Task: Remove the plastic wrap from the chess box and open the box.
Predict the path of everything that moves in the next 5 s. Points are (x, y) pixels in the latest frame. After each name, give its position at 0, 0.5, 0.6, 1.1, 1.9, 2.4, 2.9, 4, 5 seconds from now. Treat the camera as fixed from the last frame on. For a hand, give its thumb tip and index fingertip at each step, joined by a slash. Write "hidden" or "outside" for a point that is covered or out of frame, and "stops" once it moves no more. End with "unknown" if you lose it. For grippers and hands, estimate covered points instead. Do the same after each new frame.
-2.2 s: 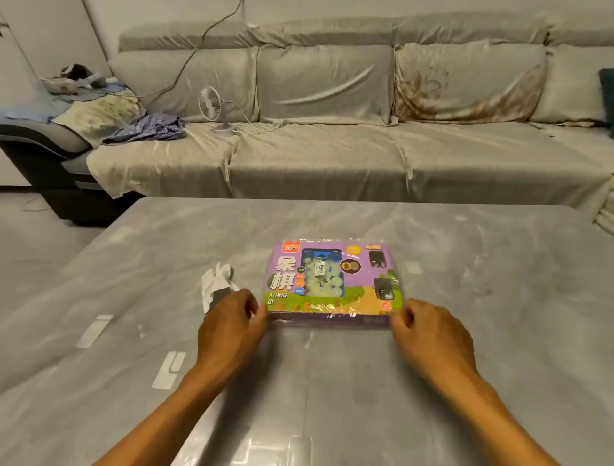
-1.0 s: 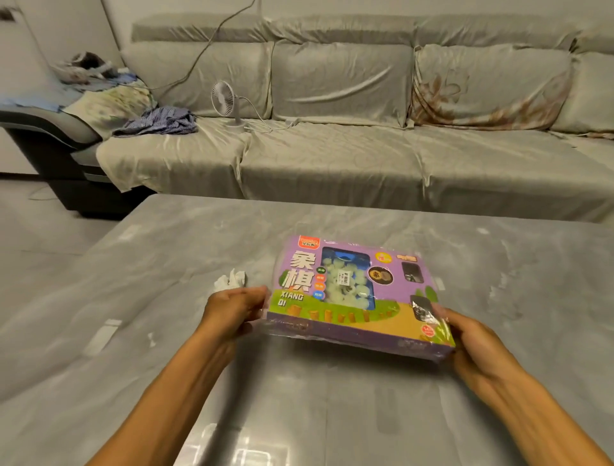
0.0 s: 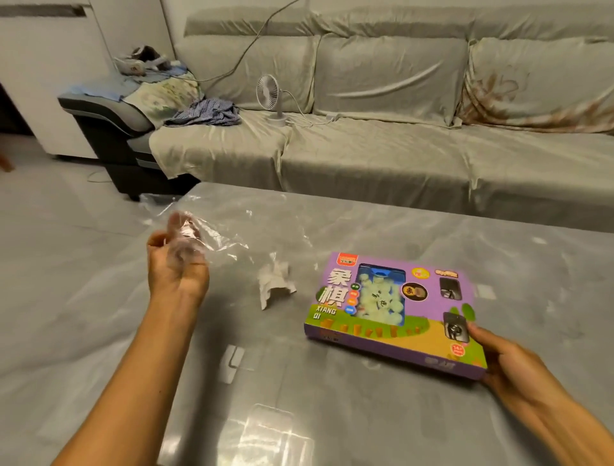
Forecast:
purple chess box: (396, 312) (395, 314) (394, 315) (393, 315) (410, 323) (409, 324) (418, 326) (387, 225) (389, 227)
clear plastic wrap: (197, 231) (213, 253) (209, 252) (224, 259) (229, 260) stops
clear plastic insert tray: hidden hidden (401, 285) (407, 340) (395, 346) (419, 352) (435, 338) (452, 303) (387, 276)
blue plastic case with chess pieces: (380, 295) (377, 299) (378, 299) (380, 300) (389, 312) (389, 312) (436, 321) (523, 346) (393, 322)
white chess board sheet with red grid: hidden hidden hidden hidden hidden hidden (398, 312) (464, 329) (352, 308)
left hand: (179, 222)/(177, 214) (215, 273)/(182, 257) (215, 274)/(178, 265) (229, 291)/(208, 281) (376, 361)/(373, 308) (377, 363)/(374, 310) (376, 363)/(374, 310) (360, 248)/(367, 233) (362, 349)/(351, 308)
right hand: (465, 327)/(450, 331) (461, 329)/(446, 333) (461, 329)/(445, 333) (460, 329)/(449, 335) (469, 330)/(488, 335) (460, 330)/(469, 322) (537, 355)/(543, 342) outside (405, 329)/(402, 296)

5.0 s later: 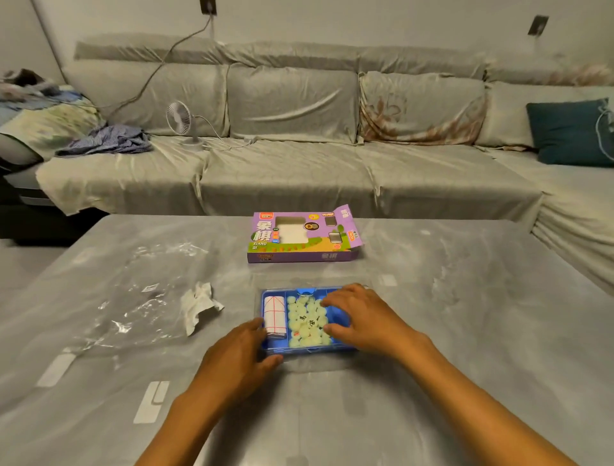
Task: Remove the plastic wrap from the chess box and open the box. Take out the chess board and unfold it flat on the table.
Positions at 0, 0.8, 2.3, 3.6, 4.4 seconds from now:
clear plastic insert tray: (302, 281) (284, 268) (345, 337) hidden hidden
blue plastic case with chess pieces: (312, 320) (311, 319) (279, 314) (282, 343) (282, 343)
white chess board sheet with red grid: (275, 315) (276, 315) (241, 314) hidden hidden
small white paper slip: hidden hidden (336, 340) (323, 307) (427, 308)
metal ring puzzles: hidden hidden (391, 313) (365, 298) (364, 305)
left hand: (287, 351)/(275, 316) (294, 360)/(269, 306) (238, 316)/(239, 318) (269, 325)/(266, 312) (263, 316)/(259, 299)
right hand: (322, 325)/(318, 296) (301, 338)/(291, 290) (374, 363)/(369, 346) (343, 327)/(344, 323) (434, 305)/(436, 318)

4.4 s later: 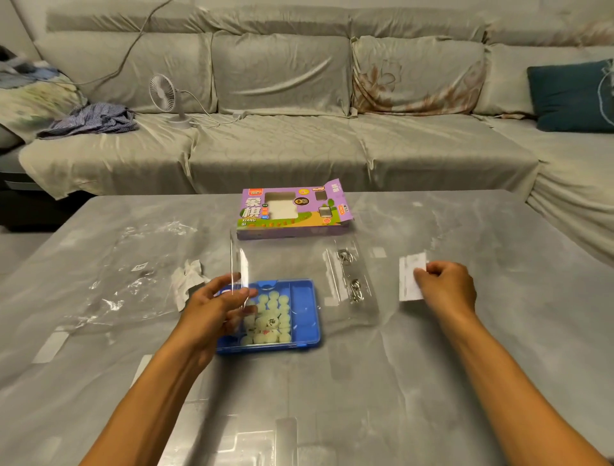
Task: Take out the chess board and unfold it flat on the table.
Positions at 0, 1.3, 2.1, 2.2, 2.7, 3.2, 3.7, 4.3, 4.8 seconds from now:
small white paper slip: (413, 277) (425, 299) (425, 299) (425, 299) (425, 299) (425, 299) (373, 237) (383, 224) (383, 224)
metal ring puzzles: (351, 276) (366, 322) (366, 322) (366, 322) (366, 322) (358, 308) (367, 259) (372, 248) (368, 231)
left hand: (249, 288)/(245, 272) (231, 263)/(231, 260) (278, 307)/(272, 279) (278, 307)/(271, 280) (278, 313)/(272, 283) (285, 311)/(274, 289) (301, 308)/(293, 297) (299, 311)/(294, 293) (300, 311)/(294, 291)
right hand: (420, 274)/(422, 286) (365, 272)/(360, 279) (335, 196)/(336, 204) (333, 198)/(338, 207) (357, 247)/(367, 235) (342, 304)/(366, 271) (355, 248)/(369, 234) (348, 287)/(360, 260) (345, 256)/(364, 236)

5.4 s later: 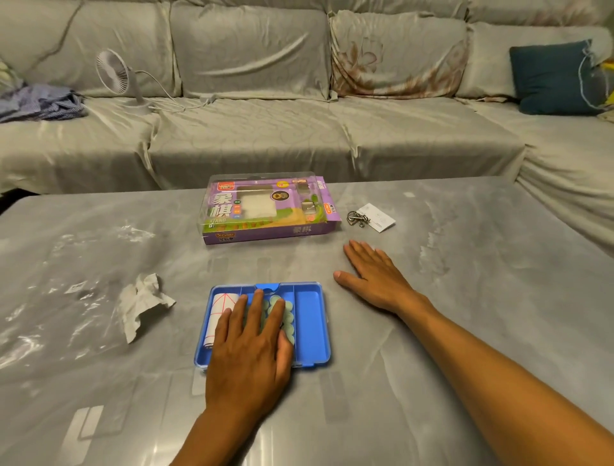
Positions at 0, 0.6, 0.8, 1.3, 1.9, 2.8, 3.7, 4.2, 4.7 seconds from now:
blue plastic case with chess pieces: (265, 326) (268, 326) (266, 323) (293, 358) (292, 354) (291, 364) (294, 368) (310, 367) (420, 352)
white chess board sheet with red grid: (220, 316) (225, 316) (224, 315) (322, 317) (333, 334) (337, 364) (337, 364) (359, 372) (463, 350)
left hand: (282, 334)/(275, 310) (239, 373)/(203, 339) (261, 393)/(242, 362) (282, 376)/(256, 318) (258, 415)/(276, 350) (268, 381)/(246, 322) (259, 376)/(244, 327) (249, 396)/(245, 339) (381, 370)/(366, 328)
right hand: (338, 271)/(345, 242) (326, 333)/(334, 282) (311, 318)/(306, 279) (299, 445)/(287, 407) (293, 415)/(295, 369) (329, 358)/(340, 337) (335, 352)/(324, 320) (358, 367)/(345, 316) (469, 351)/(448, 307)

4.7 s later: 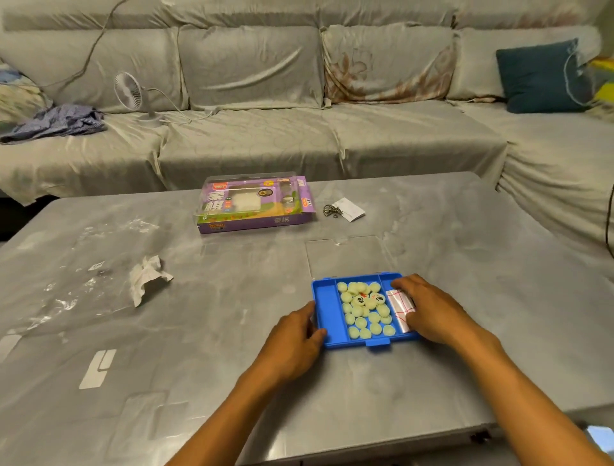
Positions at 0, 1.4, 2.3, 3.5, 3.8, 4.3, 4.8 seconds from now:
blue plastic case with chess pieces: (365, 310) (385, 294) (392, 292) (397, 282) stops
white chess board sheet with red grid: (401, 309) (277, 305) (253, 284) (266, 292) (280, 302) (268, 312) (261, 288)
left hand: (328, 320)/(321, 292) (266, 317)/(264, 316) (241, 297)/(236, 305) (217, 289)/(225, 298) (246, 296)/(246, 276) (264, 305)/(251, 310) (243, 298)/(239, 290)
right hand: (407, 311)/(394, 277) (296, 304)/(299, 296) (331, 304)/(325, 280) (297, 286)/(305, 293) (284, 302)/(284, 294) (269, 299)/(298, 316) (316, 259)/(294, 268)

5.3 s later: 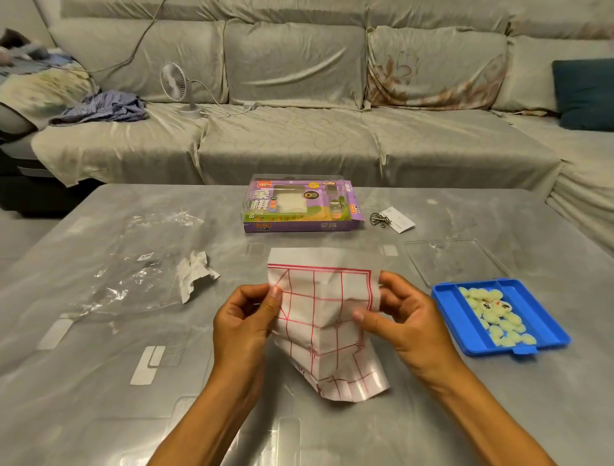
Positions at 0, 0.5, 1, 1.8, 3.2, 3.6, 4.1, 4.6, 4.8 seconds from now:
white chess board sheet with red grid: (324, 320) (332, 348) (330, 339) (330, 353) (337, 322) (334, 321) (330, 330) (322, 338) (322, 335)
left hand: (278, 292)/(279, 288) (334, 349)/(345, 313) (302, 308)/(345, 298) (337, 377)/(350, 307) (322, 333)/(320, 295) (268, 300)/(265, 282) (247, 295)/(240, 279) (288, 334)/(280, 293) (315, 359)/(300, 305)
right hand: (354, 314)/(359, 272) (353, 297)/(360, 270) (357, 298)/(362, 271) (354, 301)/(358, 277) (383, 279)/(399, 263) (427, 265)/(439, 256) (400, 297)/(406, 263) (389, 309)/(386, 267) (387, 309)/(385, 272)

